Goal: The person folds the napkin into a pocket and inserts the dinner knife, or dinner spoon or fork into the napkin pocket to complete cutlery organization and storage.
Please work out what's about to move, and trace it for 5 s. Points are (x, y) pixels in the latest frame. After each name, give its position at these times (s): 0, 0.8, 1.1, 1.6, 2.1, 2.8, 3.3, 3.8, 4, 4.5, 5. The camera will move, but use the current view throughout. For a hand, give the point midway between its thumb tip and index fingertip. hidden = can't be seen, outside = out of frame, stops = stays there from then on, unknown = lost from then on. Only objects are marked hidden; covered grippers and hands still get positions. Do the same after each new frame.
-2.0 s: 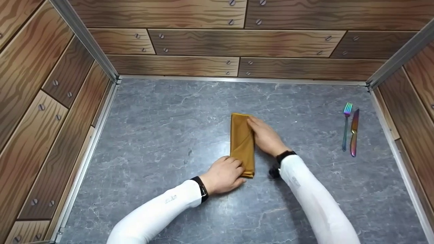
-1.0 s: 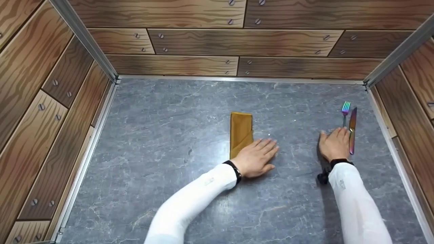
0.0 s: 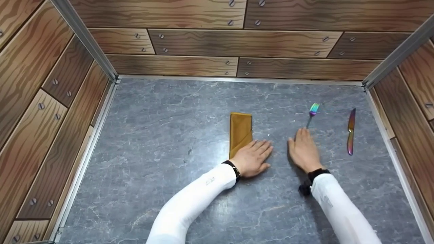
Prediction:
iridescent metal fork: (308, 125) (293, 135) (293, 135) (291, 132) (282, 128) (263, 125) (259, 127) (259, 116) (253, 114) (241, 115) (238, 125)
right hand: (300, 137) (299, 139) (299, 135) (295, 136) (284, 125) (268, 120) (264, 121) (265, 113) (259, 110) (248, 112) (244, 126)

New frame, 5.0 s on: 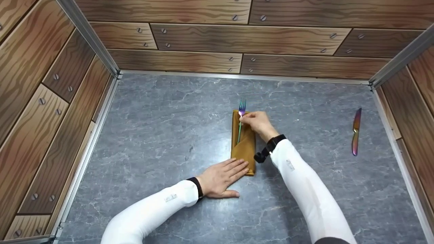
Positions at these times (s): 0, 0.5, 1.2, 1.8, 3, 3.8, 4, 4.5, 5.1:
iridescent metal fork: (241, 123) (238, 133) (237, 138) stops
iridescent dinner knife: (356, 131) (356, 131) (356, 131) (356, 131) (356, 131) (356, 133) (354, 131) (325, 125) (283, 131)
right hand: (247, 124) (244, 135) (242, 141) (243, 141) (336, 133) (350, 140) (347, 140) (322, 136) (288, 145)

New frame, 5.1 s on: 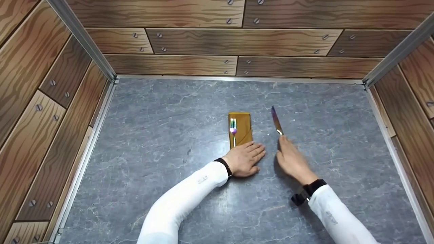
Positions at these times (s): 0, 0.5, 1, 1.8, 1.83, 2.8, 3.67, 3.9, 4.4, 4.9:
iridescent dinner knife: (279, 131) (279, 131) (279, 130) (279, 120) (278, 119) (257, 120) (255, 121) (258, 117) (255, 109) (245, 110)
right hand: (285, 145) (285, 137) (285, 140) (283, 126) (283, 125) (262, 124) (261, 126) (264, 121) (261, 113) (251, 114)

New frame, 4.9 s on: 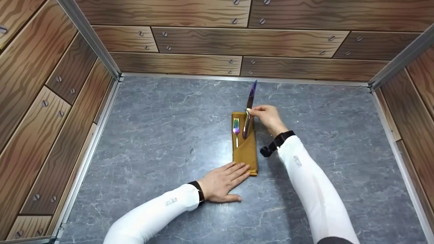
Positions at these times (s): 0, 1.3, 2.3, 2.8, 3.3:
iridescent dinner knife: (249, 110) (247, 133) (249, 136) stops
right hand: (255, 115) (253, 138) (255, 141) stops

